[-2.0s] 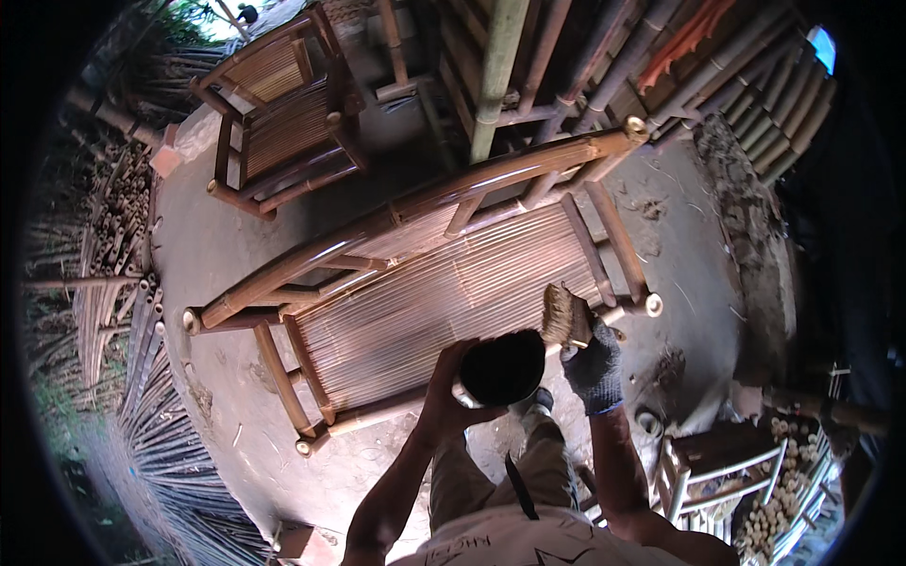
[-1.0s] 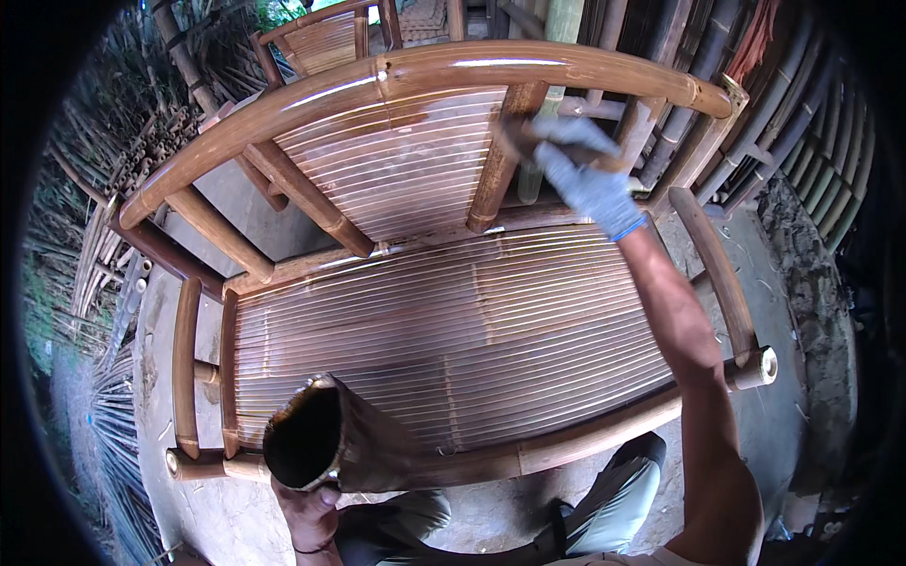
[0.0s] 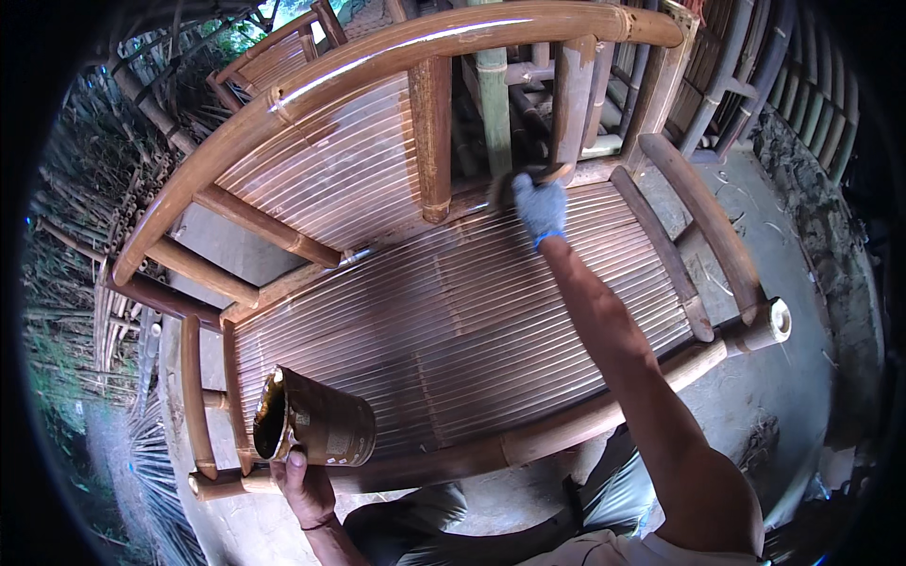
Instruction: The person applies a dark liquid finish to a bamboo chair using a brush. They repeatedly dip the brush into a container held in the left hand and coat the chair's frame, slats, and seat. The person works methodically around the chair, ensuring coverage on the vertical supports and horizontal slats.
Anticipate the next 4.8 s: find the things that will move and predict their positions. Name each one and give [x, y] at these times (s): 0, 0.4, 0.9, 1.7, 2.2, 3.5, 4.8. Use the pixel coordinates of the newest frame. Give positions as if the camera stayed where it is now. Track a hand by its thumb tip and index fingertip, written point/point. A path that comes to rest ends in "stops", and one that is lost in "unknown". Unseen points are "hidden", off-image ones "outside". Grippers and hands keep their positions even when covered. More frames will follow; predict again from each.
wooden-handled paintbrush: [518, 185] [589, 181] [587, 116] [619, 98] [633, 150] [714, 59] [571, 211]
metal can of varnish: [314, 420] [331, 403] [337, 402] [340, 399] [327, 414] [328, 409] [300, 444]
left hand: [298, 452]/[280, 413] [308, 443]/[291, 406] [311, 443]/[293, 404] [305, 440]/[294, 397] [294, 452]/[289, 413] [301, 438]/[294, 409] [282, 488]/[258, 454]
right hand: [531, 172]/[538, 170] [600, 185]/[581, 170] [587, 159]/[569, 145] [637, 101]/[633, 97] [625, 143]/[625, 143] [709, 61]/[706, 48] [572, 214]/[563, 191]

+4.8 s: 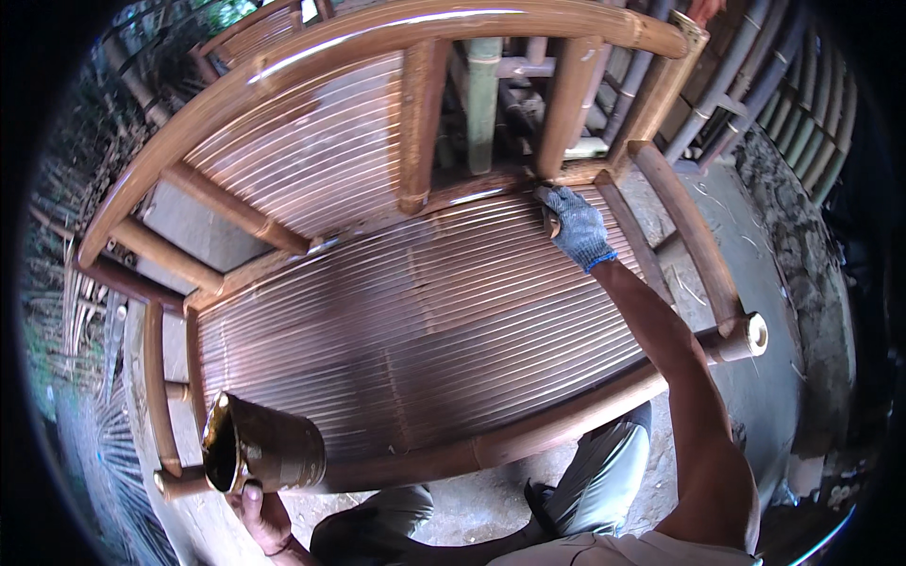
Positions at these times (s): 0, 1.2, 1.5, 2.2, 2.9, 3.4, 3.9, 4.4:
wooden-handled paintbrush: [546, 212] [407, 227] [399, 176] [336, 208] [223, 523] [253, 522] [282, 409] [230, 171]
metal can of varnish: [263, 447] [243, 436] [244, 414] [240, 413] [265, 503] [291, 518] [296, 456] [247, 439]
left hand: [248, 494]/[222, 457] [244, 463]/[223, 434] [248, 435]/[228, 405] [258, 448]/[235, 406] [284, 538]/[239, 468] [308, 550]/[256, 475] [316, 492]/[274, 430] [268, 470]/[236, 430]
right hand: [547, 215]/[539, 191] [414, 233]/[410, 216] [406, 167]/[412, 158] [331, 224]/[336, 208] [234, 531]/[212, 510] [271, 528]/[239, 513] [290, 388]/[291, 372] [246, 178]/[242, 158]

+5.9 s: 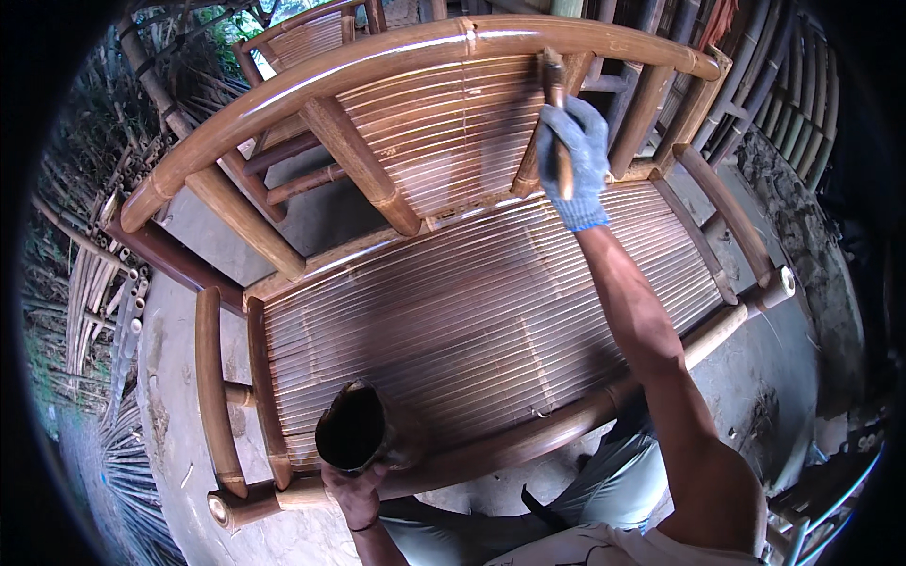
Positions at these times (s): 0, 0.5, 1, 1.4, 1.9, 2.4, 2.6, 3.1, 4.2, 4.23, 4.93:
wooden-handled paintbrush: [555, 102] [395, 208] [506, 183] [506, 198] [436, 228] [539, 151] [531, 87] [352, 155] [264, 297] [271, 287] [367, 464]
metal can of varnish: [365, 432] [356, 432] [363, 426] [362, 427] [365, 424] [350, 433] [347, 436] [336, 450] [317, 447] [318, 446] [261, 496]
left hand: [385, 467]/[338, 428] [381, 466]/[334, 428] [376, 465]/[332, 425] [380, 465]/[335, 422] [380, 466]/[334, 423] [380, 465]/[336, 422] [375, 471]/[327, 430] [376, 480]/[328, 437] [355, 487]/[314, 446] [354, 487]/[314, 446] [301, 529]/[262, 500]
right hand: [547, 131]/[551, 118] [405, 227]/[400, 220] [513, 201]/[508, 192] [498, 222]/[491, 207] [445, 245]/[441, 237] [540, 161]/[542, 149] [512, 101]/[512, 82] [383, 184]/[356, 170] [268, 291]/[270, 285] [271, 287]/[275, 281] [360, 449]/[365, 448]

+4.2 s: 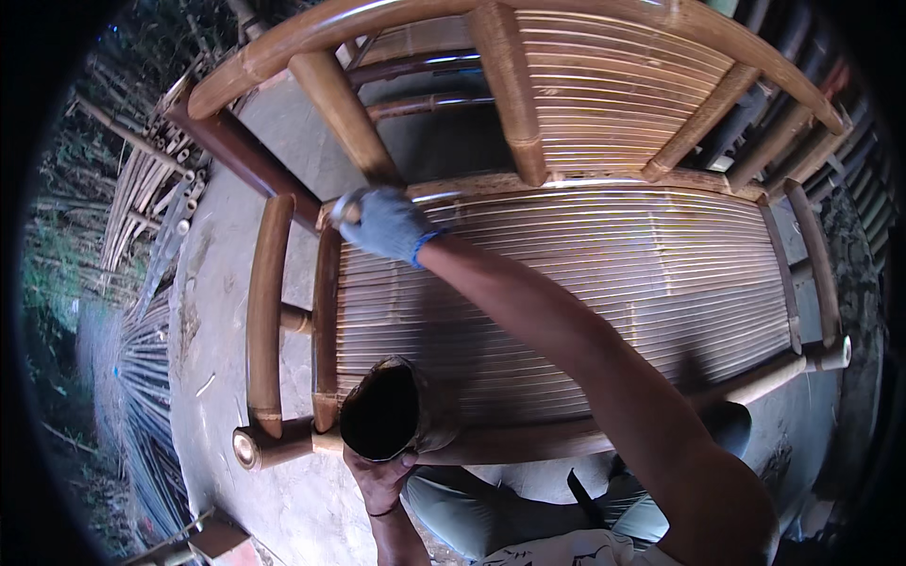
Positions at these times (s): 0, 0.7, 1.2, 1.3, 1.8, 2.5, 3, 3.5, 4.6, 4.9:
wooden-handled paintbrush: [351, 212] [432, 433] [598, 202] [588, 268] [665, 180] [744, 213] [749, 281] [795, 320] [793, 349] [799, 248]
metal can of varnish: [394, 412] [314, 454] [342, 454] [341, 458] [403, 434] [466, 367] [429, 335] [437, 330] stops
left hand: [415, 459]/[370, 400] [337, 494]/[293, 452] [342, 498]/[305, 457] [344, 500]/[305, 457] [382, 490]/[336, 441] [446, 404]/[400, 356] [416, 357]/[386, 333] [504, 400]/[467, 374] [632, 514]/[635, 495] [529, 476]/[522, 479]
right hand: [352, 212]/[357, 206] [429, 415]/[436, 415] [583, 200]/[593, 205] [586, 270]/[595, 273] [653, 183]/[655, 181] [740, 212]/[738, 208] [751, 277]/[753, 278] [795, 314]/[795, 311] [804, 346]/[803, 339] [805, 244]/[802, 244]

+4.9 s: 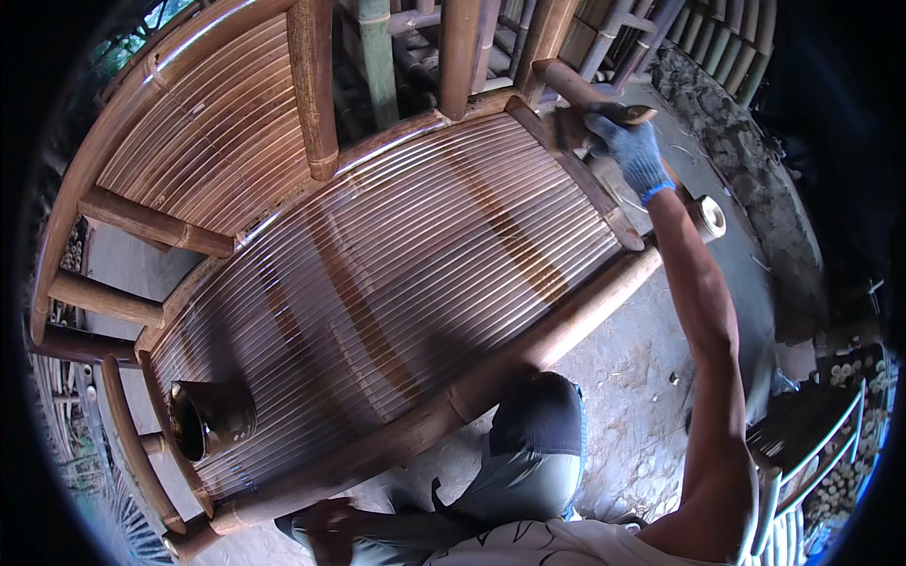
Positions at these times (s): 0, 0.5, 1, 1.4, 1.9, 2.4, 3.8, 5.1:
wooden-handled paintbrush: [586, 125] [494, 150] [419, 195] [343, 262] [404, 395] [280, 443] [553, 101] [601, 161]
metal can of varnish: [212, 417] [212, 417] [212, 417] [210, 409] [237, 423] [314, 456] [314, 417] [245, 440]
left hand: [339, 507]/[347, 508] [246, 458]/[198, 444] [240, 447]/[192, 436] [238, 423]/[197, 414] [276, 450]/[226, 424] [350, 493]/[264, 437] [347, 457]/[291, 414] [257, 462]/[248, 456]
right hand: [590, 116]/[590, 118] [487, 143]/[503, 145] [410, 189]/[420, 186] [336, 260]/[359, 265] [417, 413]/[406, 394] [333, 471]/[290, 435] [579, 96]/[573, 95] [597, 164]/[595, 155]

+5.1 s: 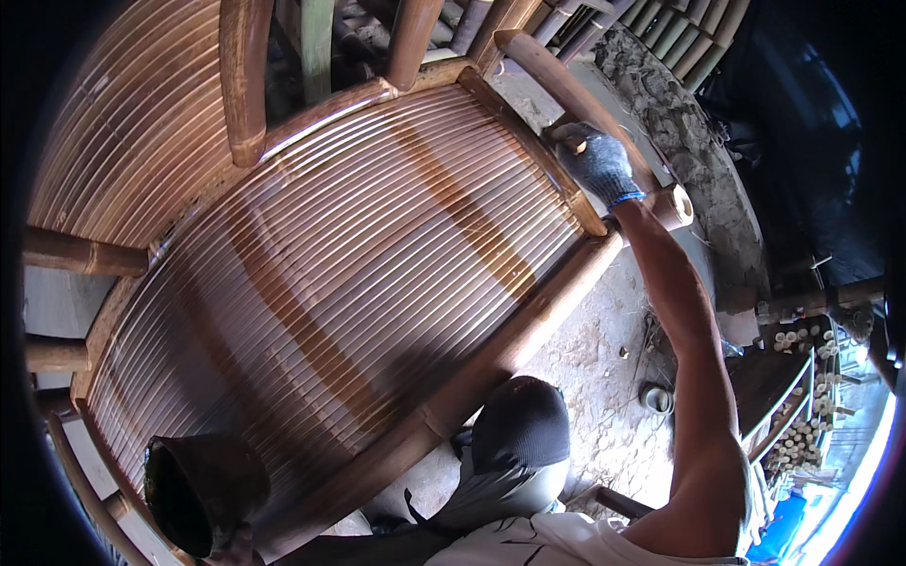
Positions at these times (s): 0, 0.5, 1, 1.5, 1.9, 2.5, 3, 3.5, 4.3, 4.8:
wooden-handled paintbrush: [563, 141] [493, 42] [585, 171] [646, 239] [588, 181] [684, 220] [696, 158] [637, 261] [395, 76] [152, 237]
metal can of varnish: [205, 491] [205, 493] [207, 509] [202, 506] [195, 506] [196, 501] [195, 511] [191, 482] [189, 493] [199, 504]
left hand: [227, 515]/[214, 507] [226, 517]/[213, 512] [233, 526]/[218, 523] [232, 523]/[215, 519] [226, 529]/[207, 525] [227, 524]/[205, 519] [221, 528]/[198, 524] [216, 509]/[190, 503] [222, 529]/[168, 514] [240, 540]/[180, 524]
right hand: [559, 144]/[556, 135] [500, 59]/[487, 49] [582, 167]/[589, 165] [633, 251]/[642, 251] [586, 176]/[595, 177] [673, 223]/[678, 217] [692, 154]/[695, 154] [635, 281]/[635, 269] [400, 87]/[406, 81] [155, 250]/[157, 232]

